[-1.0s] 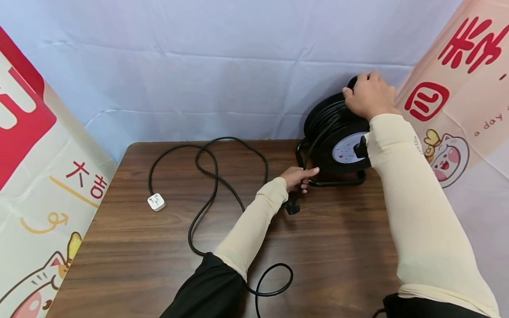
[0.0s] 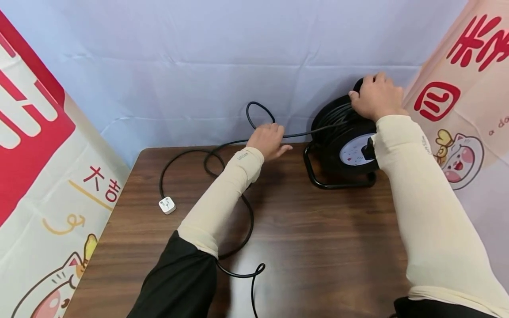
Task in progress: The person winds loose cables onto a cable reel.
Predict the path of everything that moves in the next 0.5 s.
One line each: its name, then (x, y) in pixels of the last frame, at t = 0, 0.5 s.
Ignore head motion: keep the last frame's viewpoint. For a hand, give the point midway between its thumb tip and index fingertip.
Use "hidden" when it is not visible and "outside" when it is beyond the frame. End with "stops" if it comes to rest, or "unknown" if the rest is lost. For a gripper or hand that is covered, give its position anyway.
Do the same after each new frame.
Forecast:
left hand: (289, 142) (279, 139)

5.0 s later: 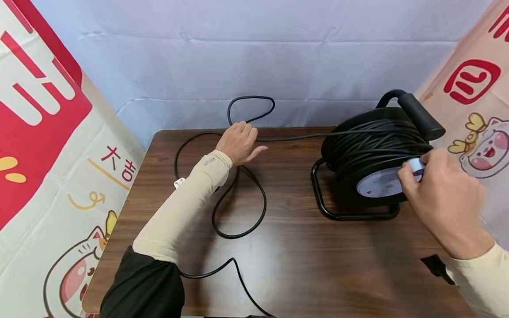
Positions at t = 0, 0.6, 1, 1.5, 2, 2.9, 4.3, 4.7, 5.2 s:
left hand: (263, 143) (264, 140) (262, 137) (264, 136) (266, 133) (232, 133) (233, 137) (230, 147) (227, 159)
right hand: (426, 161) (451, 165) (458, 168) (461, 175) (455, 183) (436, 196) (414, 204) (404, 206) (390, 207)

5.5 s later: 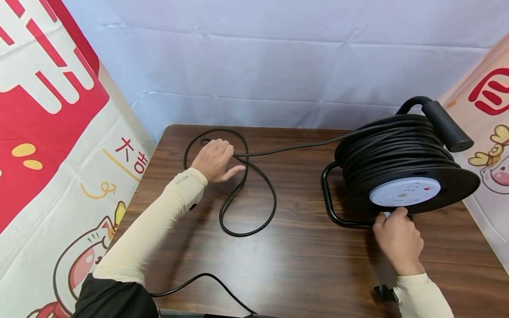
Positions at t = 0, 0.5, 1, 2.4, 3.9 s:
left hand: (242, 161) (248, 161) (246, 155) (255, 155) (269, 148)
right hand: (397, 217) (388, 217) (383, 218) (366, 212) (366, 197)

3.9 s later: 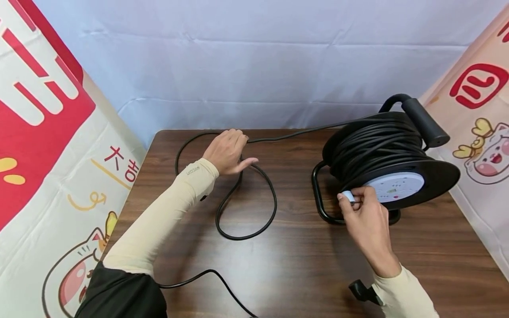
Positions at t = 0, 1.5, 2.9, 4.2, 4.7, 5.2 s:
left hand: (257, 150) (263, 143) (265, 143) stops
right hand: (353, 194) (397, 171) (434, 168) (429, 158) (436, 160) unknown

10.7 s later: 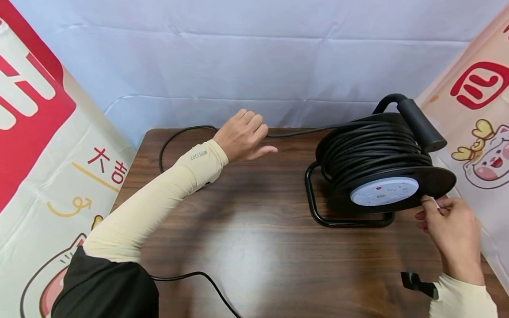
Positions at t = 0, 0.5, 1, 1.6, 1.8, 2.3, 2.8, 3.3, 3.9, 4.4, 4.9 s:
black cable with white plug: (207, 127) (208, 127) (211, 127) (213, 126) (212, 126) (210, 126) (211, 125) (209, 125) (185, 129) (190, 127) (200, 126)
left hand: (272, 142) (270, 142) (275, 136) (279, 138) (278, 137) (273, 133) (280, 134) (266, 136) (242, 138) (247, 141) (253, 145)
right hand: (433, 203) (432, 203) (427, 204) (418, 207) (417, 208) (415, 210) (406, 213) (404, 211) (392, 214) (386, 215) (382, 214)

